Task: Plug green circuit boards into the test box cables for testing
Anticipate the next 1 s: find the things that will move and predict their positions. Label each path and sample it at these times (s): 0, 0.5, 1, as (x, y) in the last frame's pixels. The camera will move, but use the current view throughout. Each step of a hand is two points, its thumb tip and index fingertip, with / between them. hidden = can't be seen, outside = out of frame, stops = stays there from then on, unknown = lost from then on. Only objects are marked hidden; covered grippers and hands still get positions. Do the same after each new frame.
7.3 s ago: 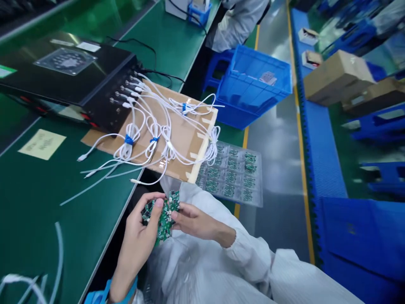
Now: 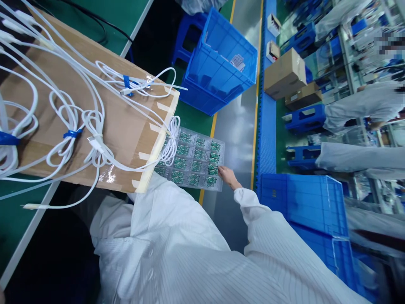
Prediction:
right hand: (219, 171)/(218, 171) (215, 190)/(210, 189) (208, 189)/(206, 189)

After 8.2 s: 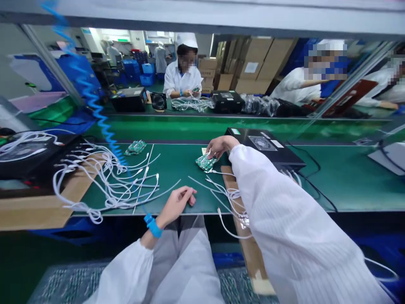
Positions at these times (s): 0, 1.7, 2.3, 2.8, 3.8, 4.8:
bunch of green circuit boards: (135, 148) hidden (139, 141) (125, 141) (124, 139) (128, 137)
white test cable: hidden (148, 173) (148, 167) (139, 160) (141, 160) (136, 157)
right hand: (206, 161)/(206, 157) (152, 160)/(152, 157) (154, 158)/(152, 156) (136, 152)/(136, 153) (144, 149)/(141, 154) (135, 147)/(133, 158)

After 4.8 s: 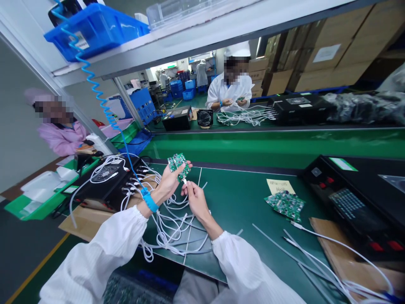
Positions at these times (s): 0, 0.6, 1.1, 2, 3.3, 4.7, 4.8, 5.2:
bunch of green circuit boards: (179, 165) (179, 164) (177, 165) (181, 163) (184, 168) (187, 171) stops
left hand: (188, 163)/(187, 161) (190, 167)/(180, 154) (186, 165)/(181, 162) (190, 166)/(183, 162) (192, 170)/(185, 167) (196, 172)/(191, 167) stops
right hand: (187, 179)/(183, 190) (190, 179)/(185, 186) (188, 180)/(183, 182) (198, 184)/(202, 184) (204, 192)/(202, 185) (198, 174)/(196, 168) (198, 174)/(196, 169) (200, 174)/(196, 172)

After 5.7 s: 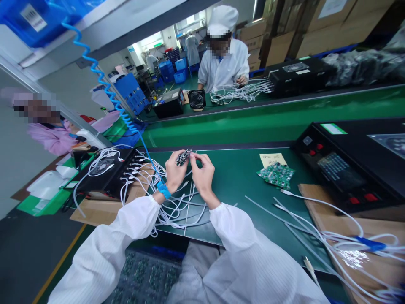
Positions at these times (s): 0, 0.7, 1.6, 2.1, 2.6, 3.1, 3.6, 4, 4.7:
bunch of green circuit boards: (183, 158) (180, 158) (159, 176) (184, 184) (179, 183) (183, 183) (181, 182) (181, 182) (175, 172)
white test cable: hidden hidden (193, 190) (193, 190) (193, 190) (193, 190) (192, 189) (192, 189) (186, 186)
left hand: (188, 157)/(187, 152) (186, 158)/(185, 154) (170, 183)/(168, 181) (180, 195)/(185, 183) (176, 193)/(177, 186) (185, 192)/(184, 183) (185, 190)/(183, 182) (183, 187)/(183, 182) (183, 180)/(176, 175)
right hand: (193, 155)/(189, 155) (190, 155)/(187, 156) (176, 147)/(179, 147) (200, 186)/(199, 185) (194, 196)/(196, 200) (198, 179)/(194, 178) (193, 179)/(192, 181) (193, 180)/(193, 184) (182, 170)/(181, 179)

